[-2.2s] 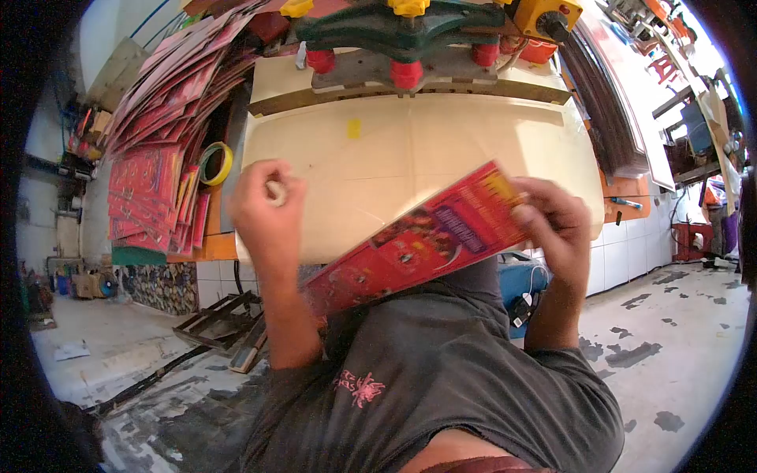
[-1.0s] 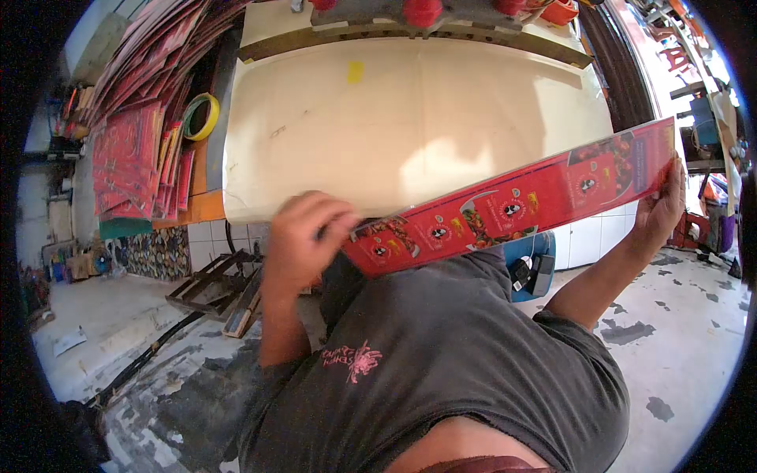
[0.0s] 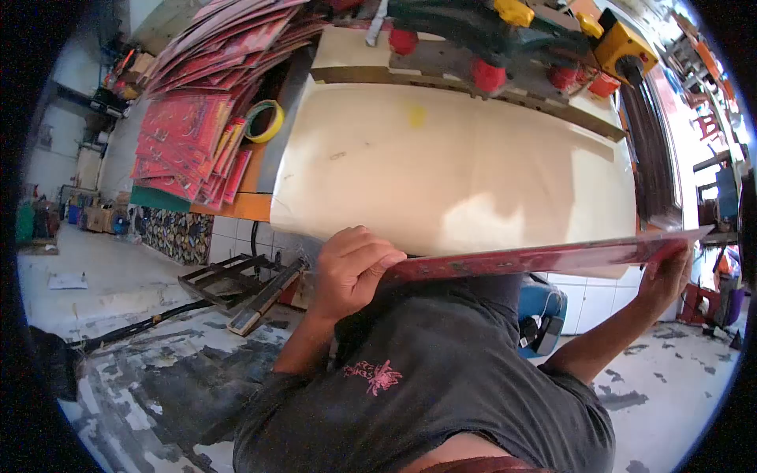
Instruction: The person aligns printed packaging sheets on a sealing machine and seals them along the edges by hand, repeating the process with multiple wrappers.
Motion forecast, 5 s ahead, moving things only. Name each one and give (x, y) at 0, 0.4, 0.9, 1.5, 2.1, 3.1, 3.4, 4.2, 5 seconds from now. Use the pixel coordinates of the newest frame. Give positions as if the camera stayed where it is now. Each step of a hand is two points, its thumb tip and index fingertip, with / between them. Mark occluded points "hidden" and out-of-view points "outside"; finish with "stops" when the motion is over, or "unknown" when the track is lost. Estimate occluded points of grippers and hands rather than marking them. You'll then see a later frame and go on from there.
long red printed packaging sheet in clear sleeve: (544, 259) (503, 232) (530, 244) (363, 134) (212, 24) hidden hidden hidden hidden
long red printed packaging sheet in clear sleeve: hidden hidden hidden hidden (678, 129) (678, 129) (678, 129) (681, 129) (703, 156)
left hand: (397, 254)/(394, 255) (192, 220)/(201, 216) (186, 251)/(181, 245) (325, 294)/(338, 207) (148, 62)/(158, 50) (218, 39)/(219, 33) (219, 93)/(217, 69) (334, 207)/(343, 190) (440, 231)/(453, 215)
right hand: (682, 255)/(680, 234) (686, 250)/(682, 236) (680, 255)/(675, 242) (598, 197)/(587, 183) (537, 212)/(529, 210) (550, 216)/(539, 214) (630, 224)/(618, 217) (695, 240)/(691, 236) (657, 265)/(654, 240)

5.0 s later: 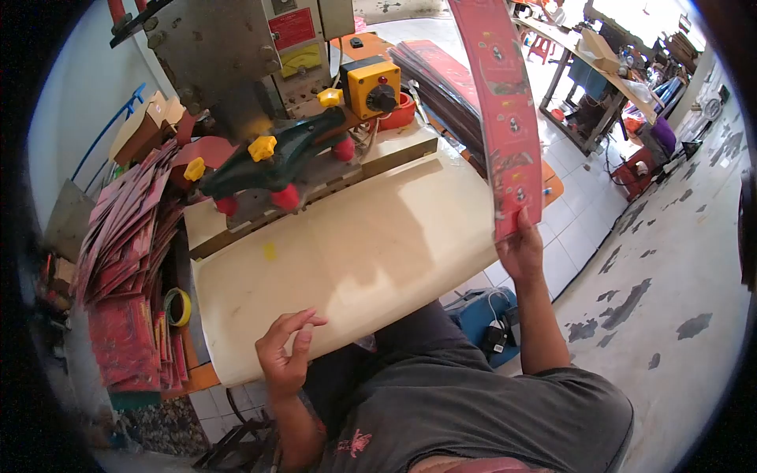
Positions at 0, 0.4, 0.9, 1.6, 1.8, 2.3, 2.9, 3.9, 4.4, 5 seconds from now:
long red printed packaging sheet in clear sleeve: (503, 89) (427, 100) (385, 124) (252, 219) (233, 272) (310, 246) (322, 248) (326, 254) (324, 253) (320, 251)
left hand: (308, 328)/(311, 312) (335, 328)/(338, 305) (334, 331)/(333, 283) (291, 310)/(288, 299) (225, 321)/(232, 319) (177, 331)/(183, 323) (198, 326)/(208, 331) (191, 337)/(203, 342) (193, 338)/(202, 342) (195, 330)/(209, 338)
right hand: (527, 208)/(512, 192) (475, 259)/(453, 238) (432, 310)/(408, 294) (385, 345)/(370, 337) (400, 342)/(384, 327) (471, 182)/(456, 184) (460, 177)/(450, 179) stops

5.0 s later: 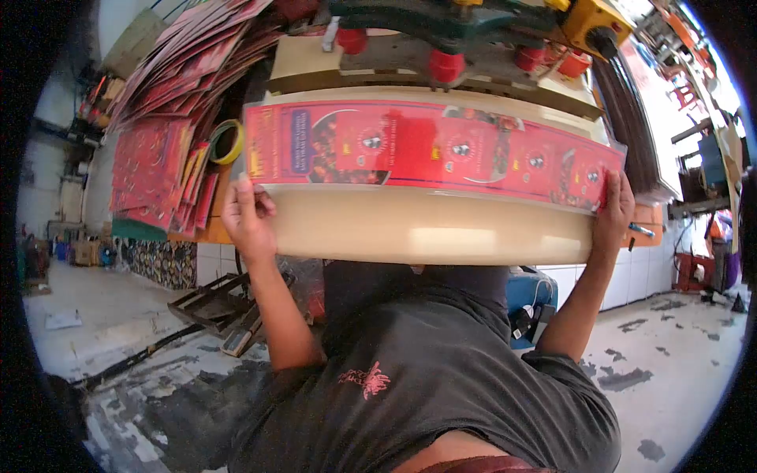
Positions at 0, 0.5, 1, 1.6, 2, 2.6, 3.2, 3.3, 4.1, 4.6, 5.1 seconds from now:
long red printed packaging sheet in clear sleeve: (440, 149) (434, 147) (427, 151) (433, 158) (425, 142) (422, 139) (421, 136) (421, 136) (422, 138) stops
right hand: (614, 172)/(600, 165) (616, 170)/(597, 170) (611, 170)/(596, 163) (608, 173)/(596, 164) (607, 178)/(603, 163) (607, 177)/(605, 160) (612, 174)/(607, 182) (614, 174)/(609, 181) (614, 177)/(608, 185) (617, 179)/(612, 186) (614, 182)/(612, 196)

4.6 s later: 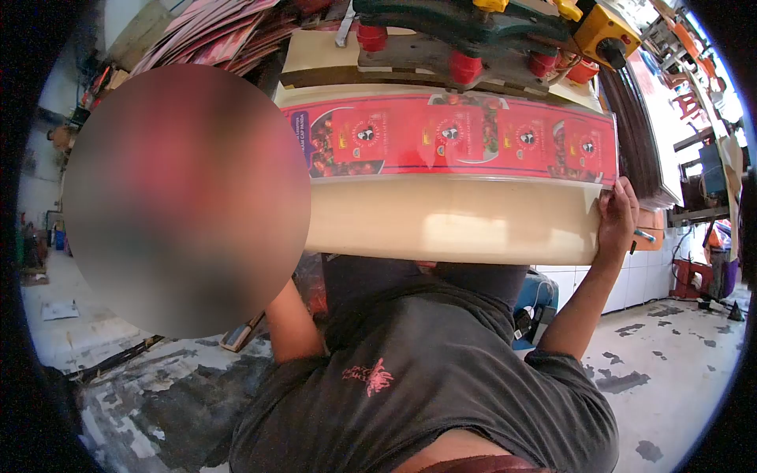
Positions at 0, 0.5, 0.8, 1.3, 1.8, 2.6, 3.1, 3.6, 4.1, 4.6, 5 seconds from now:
long red printed packaging sheet in clear sleeve: (438, 137) (436, 140) (447, 139) (450, 136) (459, 136) (462, 137) (462, 135) (453, 133) stops

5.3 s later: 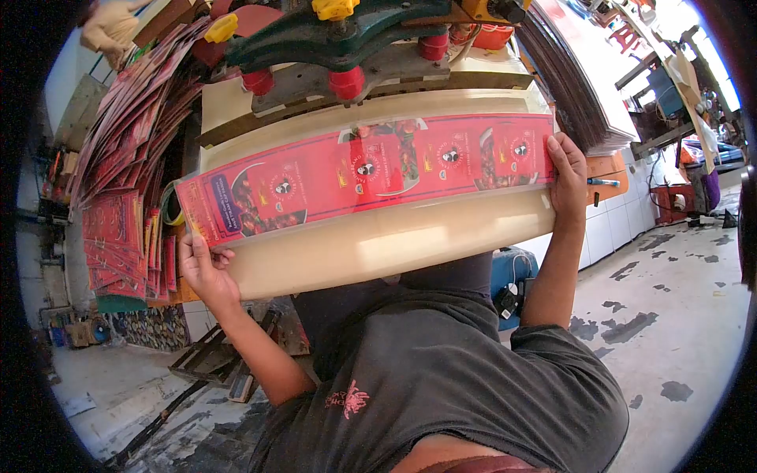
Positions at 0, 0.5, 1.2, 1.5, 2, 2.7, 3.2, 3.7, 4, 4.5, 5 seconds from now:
long red printed packaging sheet in clear sleeve: (363, 171) (366, 171) (371, 175) (368, 177) (376, 154) (372, 133) (370, 133) (356, 138) (352, 137) stops
left hand: (193, 235)/(201, 234) (194, 234)/(202, 232) (193, 238)/(192, 222) (199, 235)/(196, 218) (222, 200)/(213, 183) (222, 174)/(217, 167) stops
right hand: (553, 140)/(545, 146) (553, 143)/(546, 149) (558, 144)/(548, 126) (553, 139)/(550, 121) (530, 135)/(527, 125) (517, 114)/(515, 104) stops

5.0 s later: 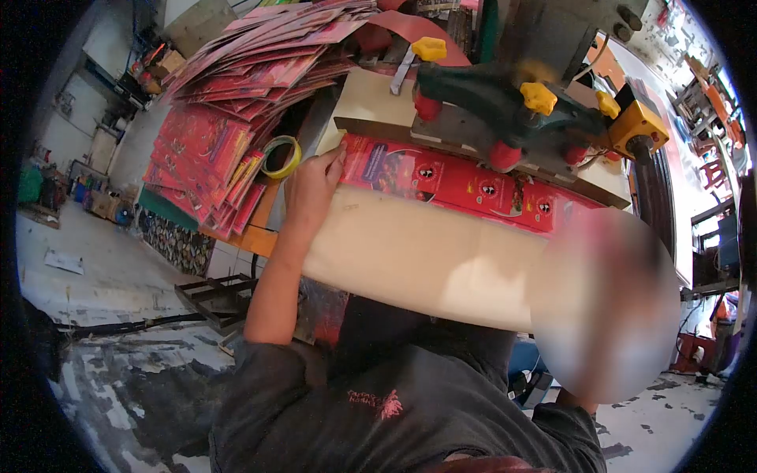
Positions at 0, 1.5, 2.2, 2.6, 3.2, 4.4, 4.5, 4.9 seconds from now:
long red printed packaging sheet in clear sleeve: (479, 189) (497, 193) (495, 194) (485, 195) (483, 194) (499, 200) stops
left hand: (342, 157)/(339, 149) (349, 156)/(342, 146) (344, 157)/(343, 146) (338, 157)/(335, 149) (358, 197)/(354, 177) (419, 238)/(419, 210) stops
right hand: (611, 228)/(612, 215) (610, 229)/(611, 220) (610, 230)/(610, 220) (611, 228)/(613, 217) (602, 246)/(604, 236) (539, 258)/(544, 242) stops

